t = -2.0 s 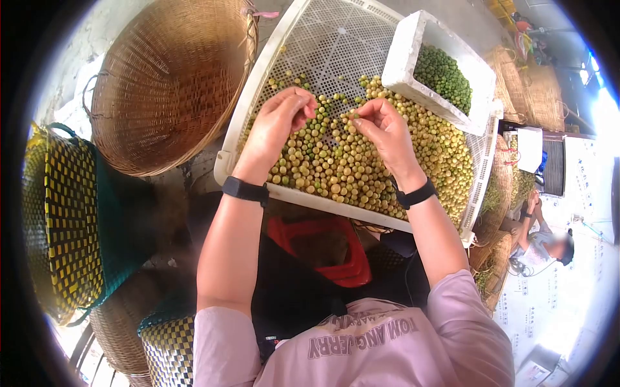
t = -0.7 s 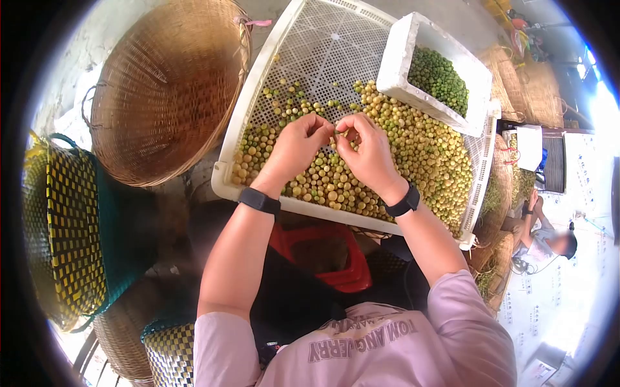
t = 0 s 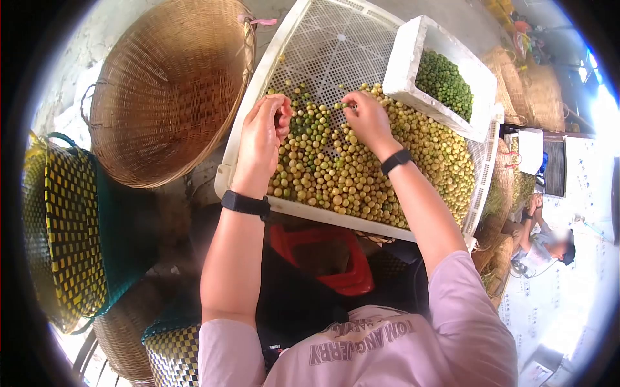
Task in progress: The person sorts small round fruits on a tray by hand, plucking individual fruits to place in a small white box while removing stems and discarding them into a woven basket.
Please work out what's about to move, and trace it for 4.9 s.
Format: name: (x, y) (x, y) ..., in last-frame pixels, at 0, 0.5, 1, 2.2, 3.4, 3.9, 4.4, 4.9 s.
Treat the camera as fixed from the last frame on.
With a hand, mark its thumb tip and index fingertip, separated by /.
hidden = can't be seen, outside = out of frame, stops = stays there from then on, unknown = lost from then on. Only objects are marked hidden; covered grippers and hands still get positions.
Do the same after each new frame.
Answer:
left hand: (277, 96)/(286, 103) (289, 101)/(295, 108) (287, 99)/(294, 105) (287, 99)/(294, 107) (317, 116)/(323, 120) (207, 105)/(217, 107) (203, 105)/(215, 109) (215, 102)/(224, 107)
right hand: (346, 109)/(347, 101) (368, 124)/(358, 124) (448, 86)/(447, 89) (330, 119)/(330, 115) (331, 119)/(331, 118) (335, 155)/(339, 152) (323, 157)/(325, 154) (301, 139)/(299, 133)

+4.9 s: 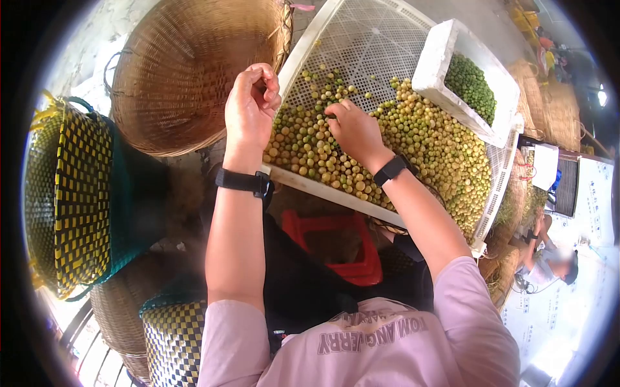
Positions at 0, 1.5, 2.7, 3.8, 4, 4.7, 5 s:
left hand: (257, 70)/(265, 76) (308, 79)/(314, 84) (334, 126)/(332, 132) (255, 87)/(266, 93) (252, 84)/(263, 92) (329, 109)/(327, 117) (325, 104)/(329, 111)
right hand: (332, 121)/(331, 115) (373, 133)/(376, 139) (379, 124)/(382, 125) (317, 113)/(317, 108) (311, 112)/(313, 108) (339, 103)/(336, 104) (349, 104)/(344, 103)

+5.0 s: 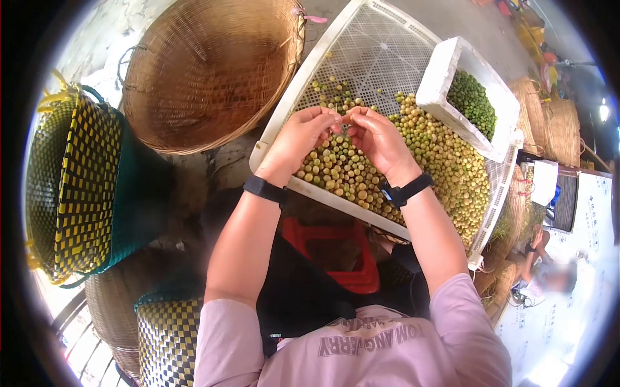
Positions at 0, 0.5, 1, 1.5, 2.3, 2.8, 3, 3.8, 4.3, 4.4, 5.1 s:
left hand: (335, 114)/(338, 121) (329, 108)/(335, 113) (322, 102)/(327, 105) (323, 104)/(330, 115) (292, 89)/(300, 99) (346, 116)/(350, 126) (360, 131)/(359, 139) (316, 97)/(319, 105) (349, 116)/(352, 125) (348, 114)/(348, 126) (350, 128)/(351, 131)
right hand: (356, 116)/(352, 114) (356, 123)/(348, 129) (359, 131)/(349, 137) (421, 110)/(393, 109) (339, 105)/(341, 103) (356, 117)/(352, 121) (382, 122)/(376, 124) (360, 122)/(362, 124) (359, 127)/(365, 125) (356, 128)/(360, 126) (359, 130)/(359, 130)

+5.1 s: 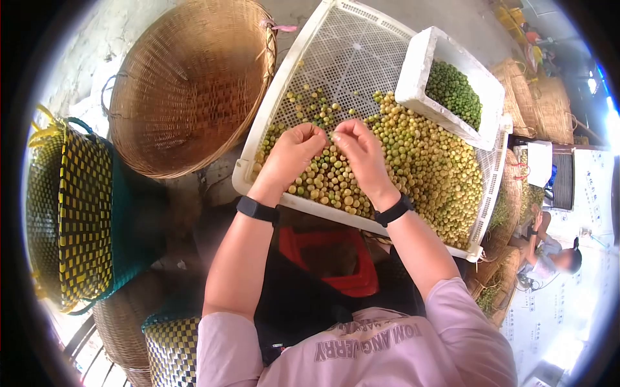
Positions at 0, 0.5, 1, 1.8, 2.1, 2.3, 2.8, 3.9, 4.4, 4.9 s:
left hand: (324, 137)/(326, 140) (266, 104)/(270, 119) (300, 113)/(307, 117) (306, 116)/(309, 119) (264, 112)/(269, 112) (263, 109)/(270, 112) (282, 110)/(292, 117) (307, 124)/(311, 135) (259, 109)/(266, 118) (296, 113)/(308, 121)
right hand: (333, 138)/(333, 138) (326, 94)/(329, 94) (330, 99)/(333, 99) (318, 128)/(317, 127) (326, 95)/(328, 95) (316, 97)/(321, 96) (316, 100)/(318, 99) (315, 119)/(312, 131) (308, 96)/(314, 101) (310, 110)/(305, 113)

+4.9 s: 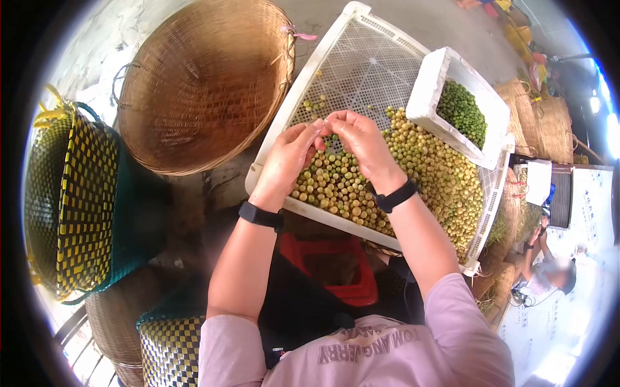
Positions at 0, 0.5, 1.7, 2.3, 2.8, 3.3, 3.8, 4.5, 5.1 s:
small yellow-green fruit: hidden hidden hidden (339, 137) (347, 148) hidden hidden hidden hidden
left hand: (318, 124)/(328, 132) (334, 144)/(337, 149) (294, 115)/(297, 128) (336, 133)/(336, 143) (341, 147)/(340, 154) (293, 122)/(298, 129) (291, 117)/(297, 127) (284, 115)/(289, 127) (289, 114)/(295, 126)
right hand: (331, 121)/(326, 124) (358, 135)/(352, 142) (339, 117)/(338, 116) (341, 141)/(346, 134) (351, 153)/(352, 151) (351, 124)/(352, 129) (373, 121)/(365, 125) (334, 131)/(336, 127) (323, 126)/(325, 125)

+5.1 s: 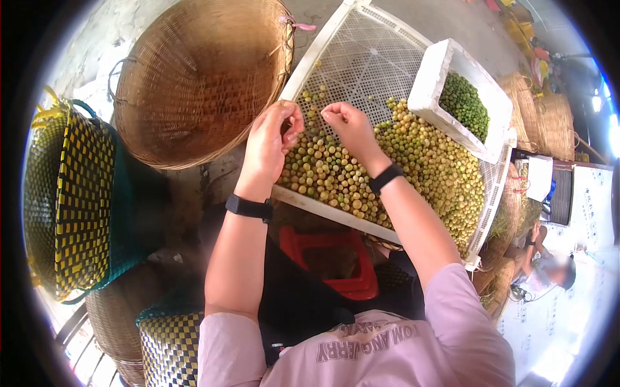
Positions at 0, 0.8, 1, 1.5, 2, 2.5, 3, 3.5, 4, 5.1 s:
bunch of thin fruit stems: (288, 120) (334, 133) (316, 124) (263, 101) (269, 113) (282, 115) (293, 118) (285, 113) (278, 111) (285, 103)
left hand: (287, 105)/(293, 116) (329, 130)/(334, 135) (332, 131)/(336, 135) (262, 101)/(274, 110) (265, 102)/(275, 111) (340, 133)/(337, 149) (292, 104)/(303, 113) (282, 104)/(290, 111) (277, 104)/(285, 113) (288, 99)/(293, 114)
right hand: (323, 117)/(325, 116) (347, 143)/(344, 130) (348, 139)/(347, 135) (404, 107)/(405, 108) (336, 143)/(335, 142) (342, 145)/(344, 144) (337, 147)/(342, 144) (326, 138)/(328, 136) (322, 131)/(326, 127) (384, 112)/(384, 111)

